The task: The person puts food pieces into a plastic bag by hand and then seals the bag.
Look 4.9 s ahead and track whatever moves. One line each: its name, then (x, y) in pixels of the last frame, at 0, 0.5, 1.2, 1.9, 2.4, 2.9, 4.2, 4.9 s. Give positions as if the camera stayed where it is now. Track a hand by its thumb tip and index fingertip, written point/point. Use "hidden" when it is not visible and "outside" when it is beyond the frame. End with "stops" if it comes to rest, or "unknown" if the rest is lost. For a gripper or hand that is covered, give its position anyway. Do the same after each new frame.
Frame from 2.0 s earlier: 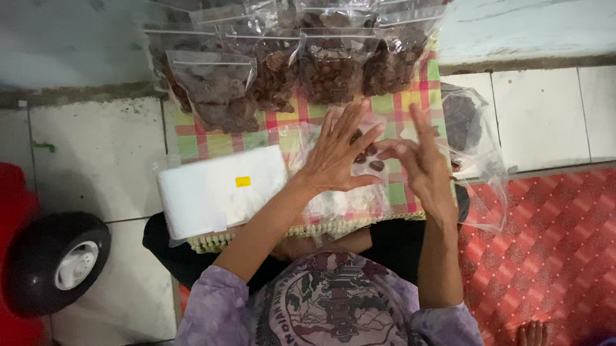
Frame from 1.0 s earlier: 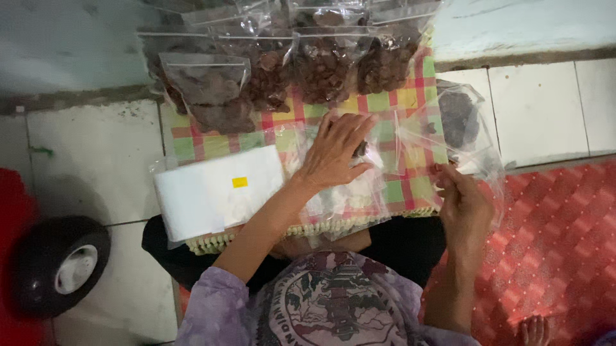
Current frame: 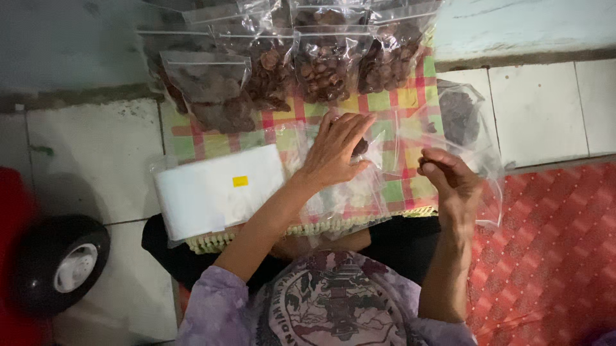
small pinch of brown chips: (424, 161) (404, 152) (413, 149) (408, 146) (416, 144) (411, 143) (406, 147) (392, 153)
left hand: (369, 163)/(374, 117) (382, 183)/(385, 131) (379, 170)/(381, 124) (375, 165)/(378, 129) stops
right hand: (424, 166)/(430, 154) (410, 155)/(412, 141) (419, 151)/(424, 139) (414, 150)/(413, 136) (416, 152)/(415, 138) (412, 147)/(405, 137) (409, 157)/(402, 128) (402, 155)/(405, 113)

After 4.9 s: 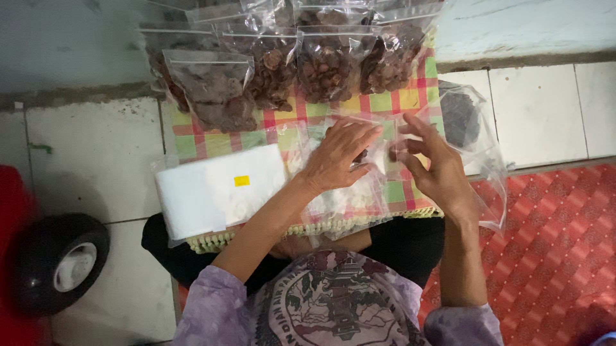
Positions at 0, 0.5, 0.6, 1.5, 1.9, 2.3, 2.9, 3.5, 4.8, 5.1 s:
small clear zip bag: (362, 149) (361, 146) (368, 130) (362, 147) (362, 148) (362, 146) (358, 141) stops
large clear plastic bag of brown chips: (465, 147) (465, 147) (465, 147) (465, 147) (465, 147) (465, 147) (471, 145) (478, 150) (464, 148) (465, 149)
left hand: (379, 165)/(383, 130) (379, 167)/(376, 119) (376, 161)/(361, 104) (370, 151)/(348, 89) (384, 177)/(382, 119) (376, 159)/(379, 119) (368, 153)/(366, 112) stops
right hand: (403, 156)/(407, 114) (388, 157)/(391, 117) (421, 146)/(436, 109) (422, 149)/(442, 108) (411, 151)/(411, 110) (421, 163)/(430, 131) (443, 183)/(440, 180) (453, 137)/(454, 131) (458, 104)/(466, 104) (452, 107)/(463, 106)

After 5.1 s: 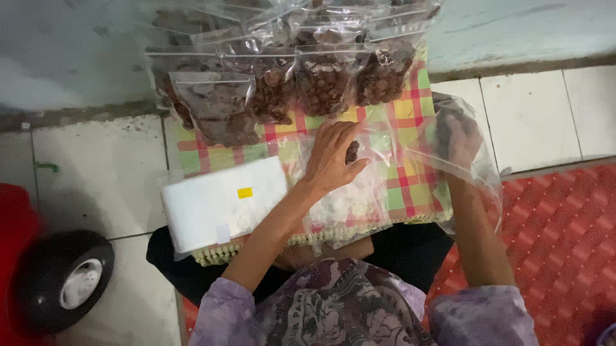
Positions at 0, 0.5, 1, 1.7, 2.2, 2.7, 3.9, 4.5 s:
large clear plastic bag of brown chips: (460, 156) (454, 152) (446, 139) (449, 140) (448, 140) (450, 135) stops
handful of brown chips: (447, 125) (428, 136) (415, 106) (408, 112) (404, 123) (406, 134) (410, 127) (410, 127)
left hand: (368, 161)/(362, 125) (371, 160)/(366, 125) (356, 160)/(356, 125) (370, 180)/(390, 135) (367, 170)/(383, 124) (365, 165)/(378, 120) (372, 164)/(377, 122) (369, 162)/(378, 122)
right hand: (445, 116)/(456, 114) (418, 134)/(425, 129) (398, 106)/(412, 100) (393, 122)/(410, 97) (394, 120)/(401, 106) (413, 144)/(401, 123) (434, 163)/(428, 149) (410, 161)/(417, 144)

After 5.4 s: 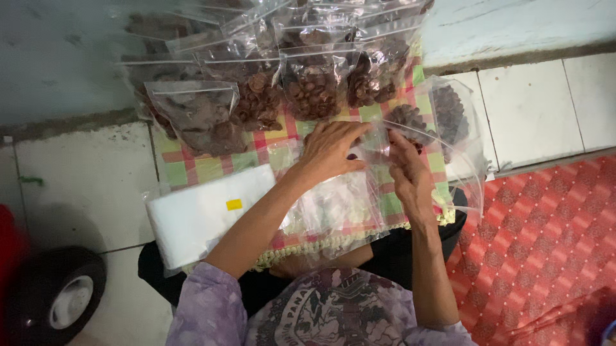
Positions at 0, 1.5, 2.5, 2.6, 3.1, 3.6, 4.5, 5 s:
right hand: (390, 170)/(393, 133) (405, 167)/(419, 158) (417, 158)/(406, 140) (413, 160)/(402, 139) (394, 166)/(402, 145) (392, 157)/(397, 140) (385, 161)/(380, 159) (381, 158)/(400, 122)

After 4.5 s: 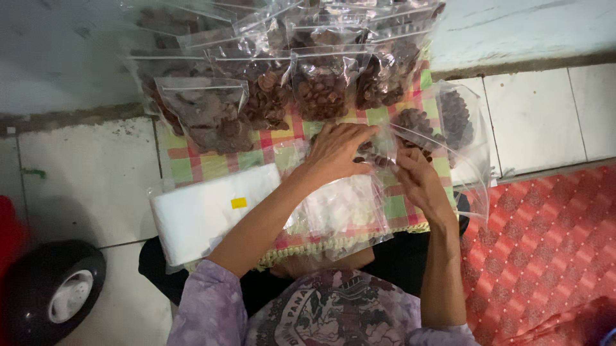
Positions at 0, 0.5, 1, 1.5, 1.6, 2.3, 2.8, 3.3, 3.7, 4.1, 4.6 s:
right hand: (390, 165)/(385, 163) (388, 161)/(407, 126) (423, 180)/(424, 158) (433, 159)/(431, 145) (435, 166)/(425, 149) (413, 163)/(418, 145) (402, 164)/(406, 142) (398, 169)/(406, 139) (409, 157)/(409, 137) (414, 164)/(412, 126) (410, 169)/(410, 126)

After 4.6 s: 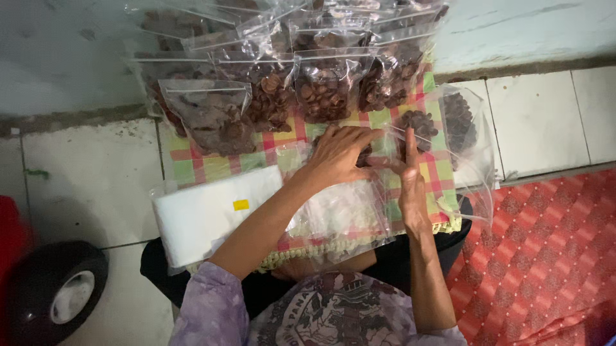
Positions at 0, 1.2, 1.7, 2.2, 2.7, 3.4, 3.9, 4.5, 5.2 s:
right hand: (413, 172)/(413, 129) (417, 145)/(416, 136) (412, 175)/(422, 152) (420, 160)/(423, 150) (414, 162)/(420, 150) (395, 163)/(399, 149) (397, 166)/(402, 144) (408, 161)/(417, 127) (399, 165)/(402, 126)

